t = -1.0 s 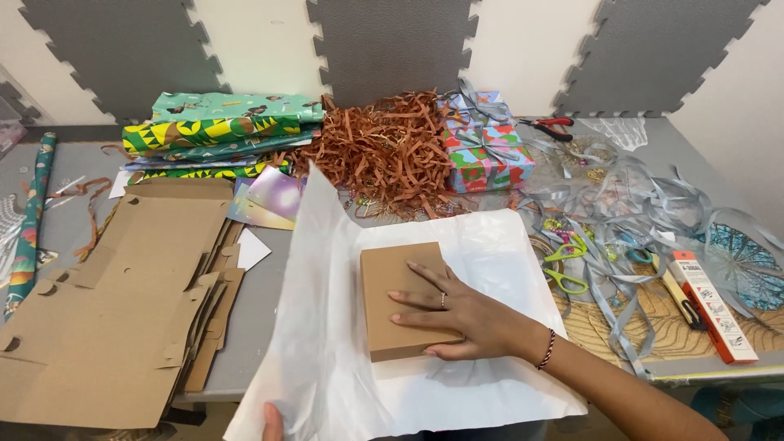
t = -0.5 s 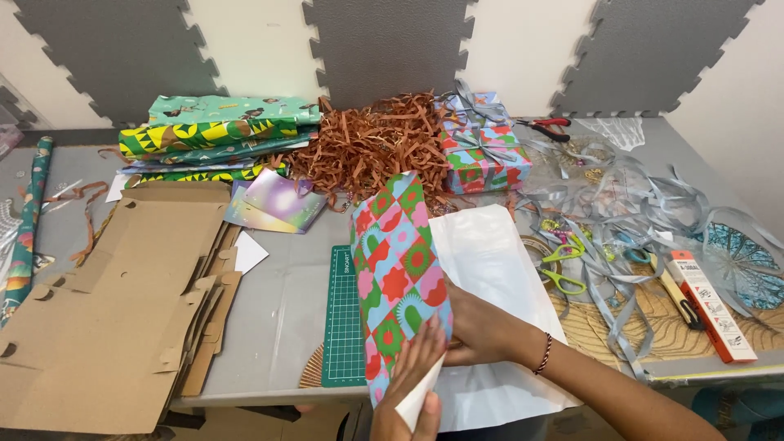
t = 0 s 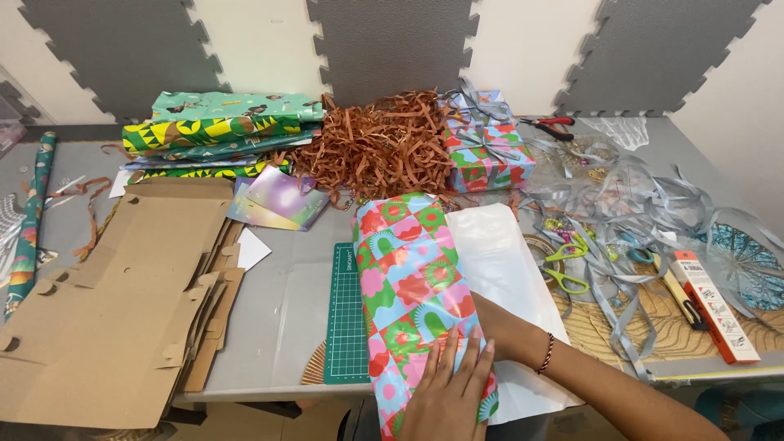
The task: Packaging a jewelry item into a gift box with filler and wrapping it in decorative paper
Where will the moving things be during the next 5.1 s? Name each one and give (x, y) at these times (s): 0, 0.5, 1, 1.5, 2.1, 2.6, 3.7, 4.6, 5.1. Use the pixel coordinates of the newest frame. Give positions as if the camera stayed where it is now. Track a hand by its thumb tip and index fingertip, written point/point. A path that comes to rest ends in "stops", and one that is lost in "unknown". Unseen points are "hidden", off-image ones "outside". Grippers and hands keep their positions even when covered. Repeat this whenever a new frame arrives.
left hand: (484, 404)/(492, 343) (383, 300)/(387, 261) (439, 302)/(440, 267) (428, 267)/(440, 244) (347, 289)/(347, 254) (348, 301)/(346, 269) (355, 231)/(366, 216) (345, 183)/(361, 189) (372, 223)/(374, 218)
right hand: (427, 353)/(400, 319) (424, 349)/(395, 320) (463, 320)/(444, 280) (446, 296)/(462, 247) (445, 296)/(457, 246) (443, 296)/(454, 250) (431, 298)/(422, 304) (428, 297)/(420, 300) (430, 297)/(424, 283)

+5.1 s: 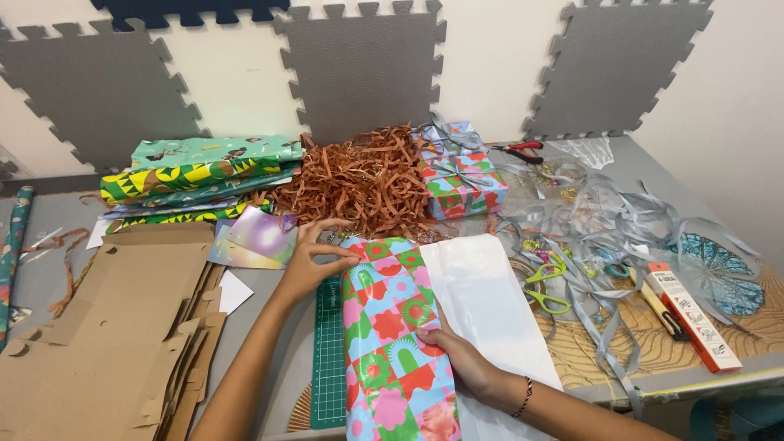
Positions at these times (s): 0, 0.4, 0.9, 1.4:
left hand: (356, 261)/(358, 255) (306, 236)/(313, 253) (356, 310)/(375, 283) (426, 356)/(444, 317)
right hand: (417, 331)/(411, 316) (419, 331)/(414, 312) (422, 328)/(419, 300) (486, 294)/(468, 297)

